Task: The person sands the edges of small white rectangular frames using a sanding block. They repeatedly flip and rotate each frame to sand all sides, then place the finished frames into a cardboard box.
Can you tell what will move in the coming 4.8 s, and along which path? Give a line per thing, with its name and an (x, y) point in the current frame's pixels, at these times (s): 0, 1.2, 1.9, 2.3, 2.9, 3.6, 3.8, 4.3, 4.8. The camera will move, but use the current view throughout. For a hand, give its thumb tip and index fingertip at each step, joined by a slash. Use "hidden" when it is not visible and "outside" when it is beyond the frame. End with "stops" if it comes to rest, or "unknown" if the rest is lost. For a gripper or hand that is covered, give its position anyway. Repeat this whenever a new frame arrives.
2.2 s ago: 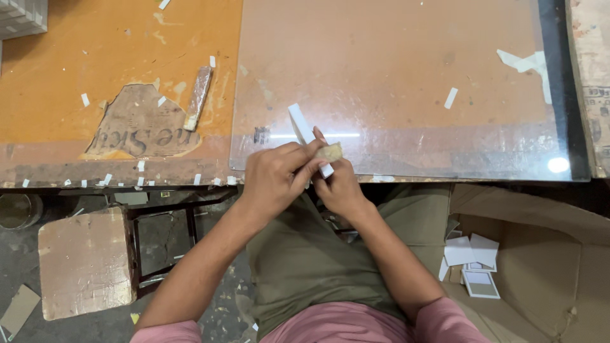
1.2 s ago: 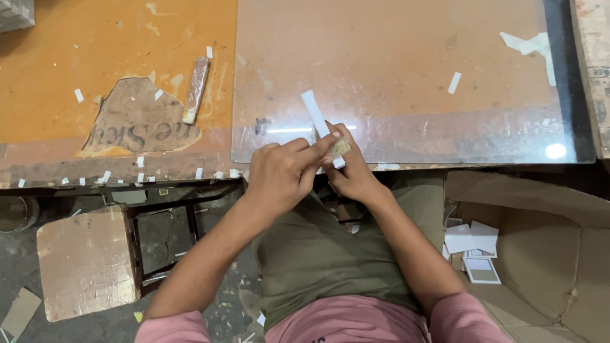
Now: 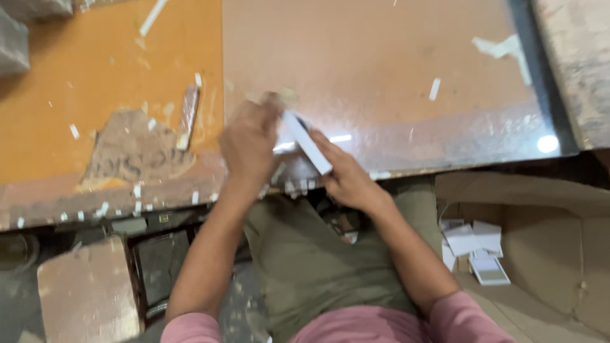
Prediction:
flat sanding block: (280, 99) (269, 95) (324, 110) (313, 129) (340, 171) (292, 157) (286, 149) (245, 109) (284, 188)
small white rectangular frame: (307, 142) (322, 155) (348, 127) (338, 123) (345, 133) (437, 227) (460, 251) stops
left hand: (282, 110)/(283, 102) (270, 104)/(265, 92) (331, 112)/(341, 104) (321, 132)/(326, 127) (330, 168)/(340, 163) (304, 159)/(305, 150) (304, 156)/(299, 142) (258, 117)/(247, 97) (296, 196)/(290, 174)
right hand: (328, 171)/(310, 137) (334, 167)/(347, 141) (337, 168)/(388, 119) (336, 173)/(381, 118) (336, 178)/(378, 119) unknown

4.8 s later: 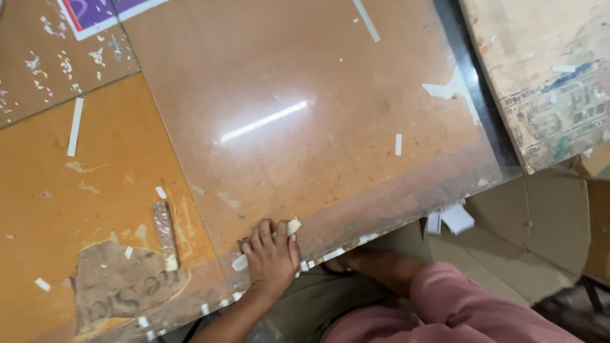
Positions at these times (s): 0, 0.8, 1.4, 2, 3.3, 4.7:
flat sanding block: (278, 235) (281, 219) (281, 236) (353, 226) (347, 229) (347, 217)
small white rectangular frame: (394, 5) (394, 5) (339, 14) (360, 273) (316, 291) (366, 287)
left hand: (292, 237)/(280, 218) (293, 231)/(280, 216) (295, 235)/(280, 226) (337, 246)/(348, 226) (341, 234)/(341, 214) (353, 221)/(345, 203)
right hand: (290, 216)/(287, 200) (353, 116)/(352, 106) (310, 51)/(316, 43) (352, 221)/(336, 202) (358, 231)/(333, 182) (335, 248)/(325, 185)

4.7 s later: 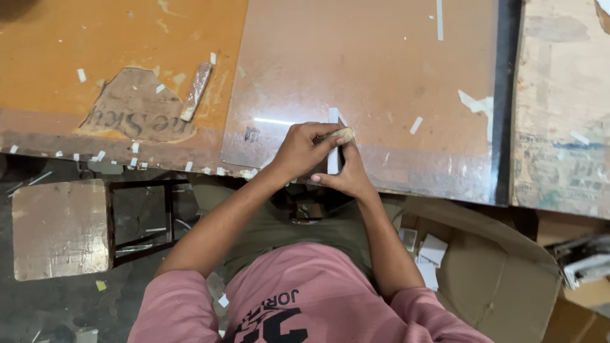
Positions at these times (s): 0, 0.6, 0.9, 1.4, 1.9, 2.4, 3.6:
flat sanding block: (339, 136) (312, 119) (299, 118) (298, 121) (316, 139) (313, 115) (306, 104)
small white rectangular frame: (334, 143) (335, 155) (333, 155) (317, 134) (317, 131) (322, 144) (319, 143)
left hand: (343, 138)/(344, 127) (312, 124)/(307, 111) (300, 122)/(294, 110) (298, 124)/(295, 111) (310, 144)/(315, 129) (307, 123)/(311, 108) (301, 108)/(302, 96)
right hand: (313, 177)/(333, 127) (332, 185)/(317, 129) (328, 175)/(316, 137) (315, 171)/(312, 148) (314, 168)/(321, 159) (327, 168)/(329, 169) (328, 173)/(334, 174)

